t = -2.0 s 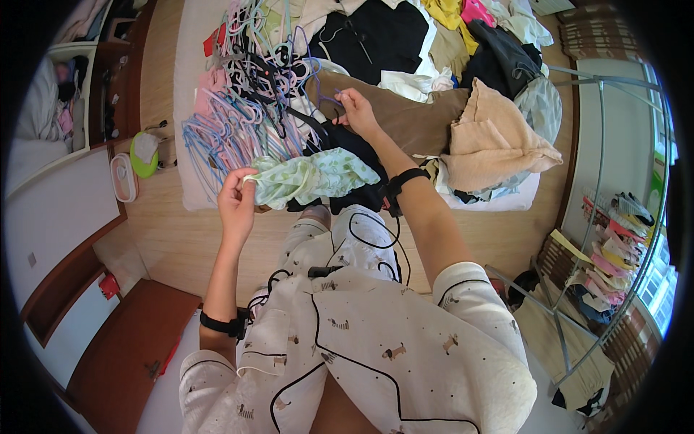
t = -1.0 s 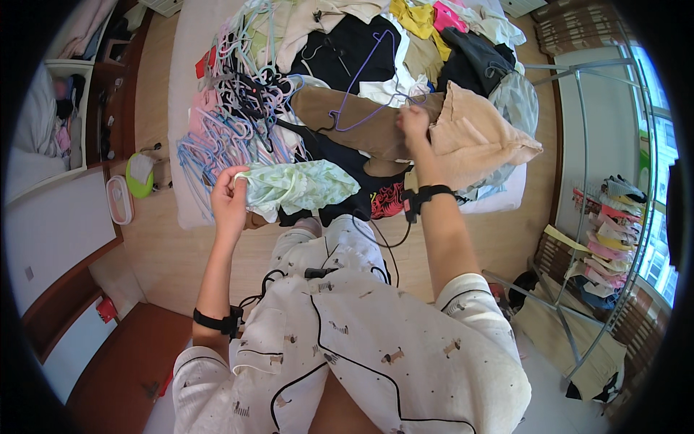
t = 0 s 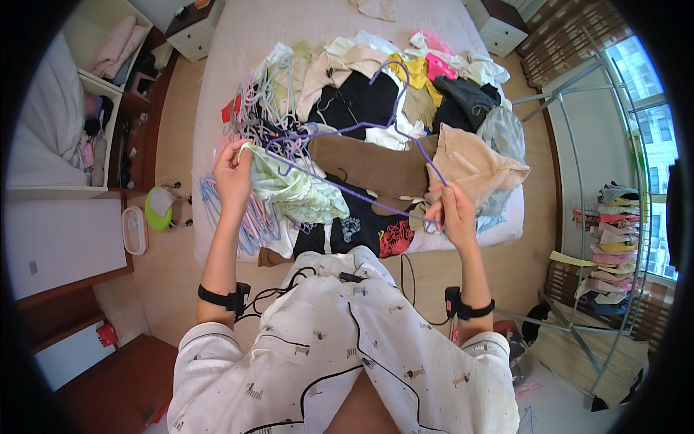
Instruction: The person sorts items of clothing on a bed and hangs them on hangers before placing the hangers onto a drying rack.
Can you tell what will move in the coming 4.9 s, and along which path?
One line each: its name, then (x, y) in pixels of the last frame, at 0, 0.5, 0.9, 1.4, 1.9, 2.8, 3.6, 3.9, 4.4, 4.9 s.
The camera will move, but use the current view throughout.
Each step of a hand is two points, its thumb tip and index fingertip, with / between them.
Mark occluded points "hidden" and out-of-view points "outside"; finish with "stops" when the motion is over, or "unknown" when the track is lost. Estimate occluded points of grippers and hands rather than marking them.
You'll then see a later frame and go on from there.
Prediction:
light green patterned top: (297, 191) (278, 143) (300, 142) (398, 208) (380, 144) (358, 222) (331, 201) (344, 199) (348, 219) (352, 222)
purple hanger: (363, 152) (376, 126) (368, 128) (430, 140) (478, 151) (356, 151) (323, 154) (314, 151) (328, 167) (316, 163)
left hand: (249, 149)/(251, 143) (248, 73)/(250, 66) (299, 58)/(301, 50) (320, 70)/(344, 24) (255, 19)/(265, 28) (350, 145)/(341, 136) (299, 169)/(284, 166) (270, 163)/(259, 164) (284, 174)/(276, 169) (275, 172)/(265, 164)
right hand: (445, 187)/(431, 189) (458, 216)/(448, 205) (426, 224)/(428, 210) (462, 244)/(453, 220) (490, 252)/(471, 230) (444, 231)/(431, 217) (383, 177)/(387, 183) (431, 176)/(426, 177) (422, 208)/(428, 208) (438, 196)/(444, 178)

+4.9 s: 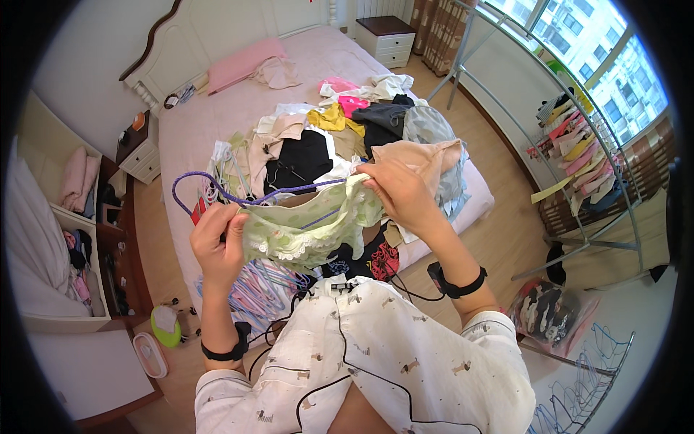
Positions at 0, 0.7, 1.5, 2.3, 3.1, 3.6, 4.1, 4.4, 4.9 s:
light green patterned top: (311, 227) (316, 221) (337, 208) (456, 225) (421, 182) (425, 168) stops
purple hanger: (271, 200) (269, 195) (331, 162) (475, 174) (419, 134) (413, 123) stops
brown pants: (377, 197) (377, 197) (377, 197) (377, 197) (377, 197) (377, 197) (340, 165) (331, 143) (273, 159)
left hand: (246, 212)/(237, 211) (246, 211)/(238, 210) (255, 204)/(254, 207) (415, 208)/(408, 210) (346, 214)/(345, 215) (345, 221)/(344, 222) (332, 240)/(332, 240) (335, 240)/(331, 239) (271, 188)/(265, 181)
right hand: (367, 185)/(363, 169) (378, 175)/(373, 169) (412, 155)/(407, 154) (520, 178)/(518, 180) (446, 133)/(447, 134) (360, 188)/(356, 175) (355, 211)/(353, 207) (360, 186)/(360, 183) (298, 170)/(295, 136)

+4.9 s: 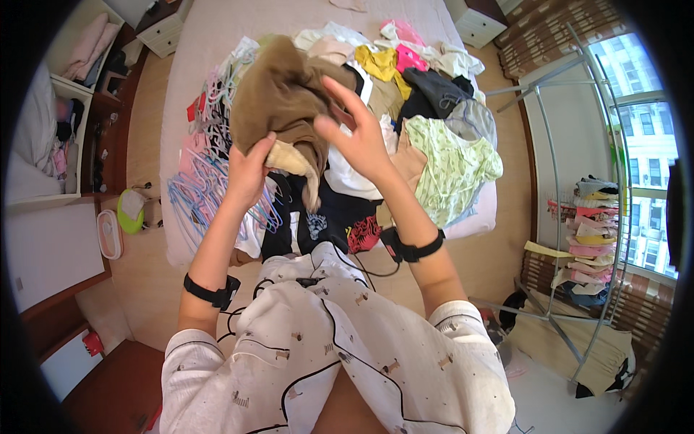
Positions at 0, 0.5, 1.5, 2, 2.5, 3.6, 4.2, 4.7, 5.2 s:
brown pants: (284, 109) (269, 179) (264, 218) (259, 177) (264, 165) (280, 232) (279, 240) (281, 238) (280, 227)
black clip hanger: (304, 97) (304, 97) (304, 97) (302, 90) (311, 91) (280, 209) (275, 215) (265, 204) (248, 188)
left hand: (271, 135)/(269, 120) (238, 162)/(247, 147) (205, 204)/(226, 204) (210, 175)/(220, 176) (215, 169)/(229, 161) (255, 195)/(258, 192) (258, 196)/(261, 182) (233, 175)/(247, 189) (213, 171)/(226, 189)
right hand: (313, 132)/(328, 83) (314, 205)/(311, 175) (285, 160)/(286, 164) (302, 110)/(302, 105) (316, 106)/(315, 98) (311, 215)/(309, 201) (309, 222)/(307, 208) (342, 215)/(339, 181) (352, 207)/(347, 212)

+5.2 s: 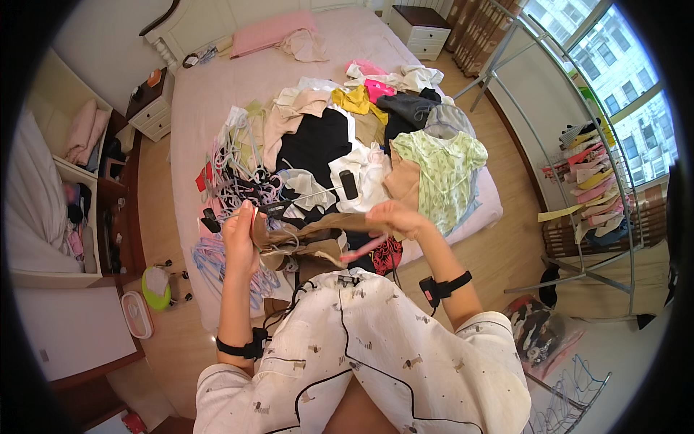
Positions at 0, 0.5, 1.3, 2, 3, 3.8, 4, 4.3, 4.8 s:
brown pants: (314, 239) (317, 232) (315, 237) (320, 238) (414, 245) (458, 188) (441, 190) (440, 193) (448, 189)
black clip hanger: (282, 206) (287, 210) (306, 199) (320, 203) (460, 201) (463, 123) (441, 129) stops
left hand: (247, 203)/(261, 217) (255, 206)/(268, 223) (265, 199)/(280, 213) (283, 211)/(286, 213) (397, 254)/(400, 241) (425, 193)/(427, 194) (383, 184)/(387, 186) (345, 179)/(347, 180) (341, 185)/(334, 173)
right hand: (369, 215)/(366, 222) (368, 182)/(364, 175) (344, 198)/(335, 178) (321, 206)/(326, 203) (472, 191)/(471, 209) (460, 116)/(463, 123) (438, 123)/(442, 128) (435, 130)/(438, 130) (403, 123)/(402, 114)

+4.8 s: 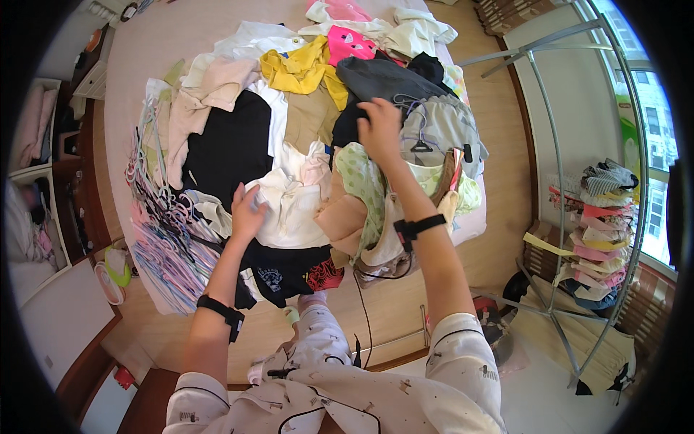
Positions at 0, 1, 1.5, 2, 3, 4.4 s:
yellow cartoon sweatshirt: (301, 71) (291, 129) (285, 200) (265, 222) (189, 294) (251, 187)
left hand: (264, 205)/(256, 186) (259, 186)/(265, 185) (269, 226)/(269, 223) (263, 275)/(232, 229) (112, 304)/(111, 299) (199, 288)/(201, 285)
right hand: (364, 120)/(364, 106) (277, 179)/(275, 184) (289, 237)/(282, 235) (243, 247)/(253, 243) (223, 371)/(219, 349) (252, 267)/(254, 259)

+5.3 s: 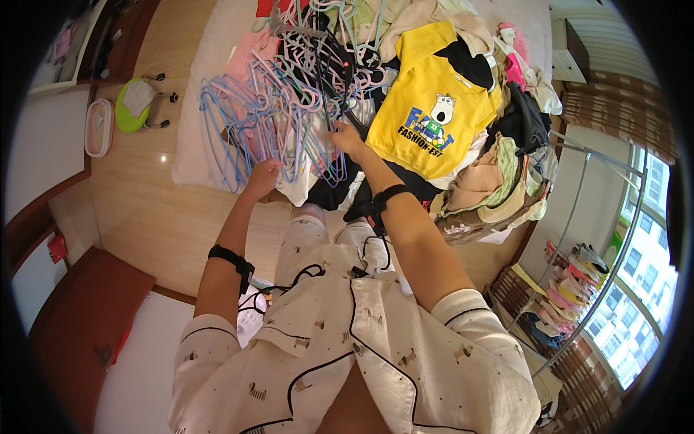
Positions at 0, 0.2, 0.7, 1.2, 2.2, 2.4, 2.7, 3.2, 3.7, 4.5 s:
black plastic hanger: (329, 92) (334, 87) (337, 81) (304, 100) (280, 115) (278, 116) (275, 116) (269, 112) stops
pale gray-green hanger: (352, 33) (352, 33) (352, 33) (352, 33) (367, 16) (369, 15) (379, 29) (372, 43) (407, 85) (422, 195)
left hand: (277, 167)/(280, 165) (285, 161)/(288, 158) (325, 145)/(328, 142) (314, 123)/(312, 119) (285, 135)/(281, 134) (281, 134)/(274, 129) (286, 145)/(281, 132) (327, 108)/(327, 105) (378, 88)/(382, 89) (355, 126)/(357, 128)
right hand: (325, 132)/(333, 124) (337, 133)/(338, 129) (376, 134)/(375, 125) (348, 157)/(343, 146) (360, 66)/(369, 67) (368, 67)/(374, 72) (381, 78)/(387, 87) (378, 96)/(383, 103) (439, 128)/(427, 126) (462, 212)/(454, 211)

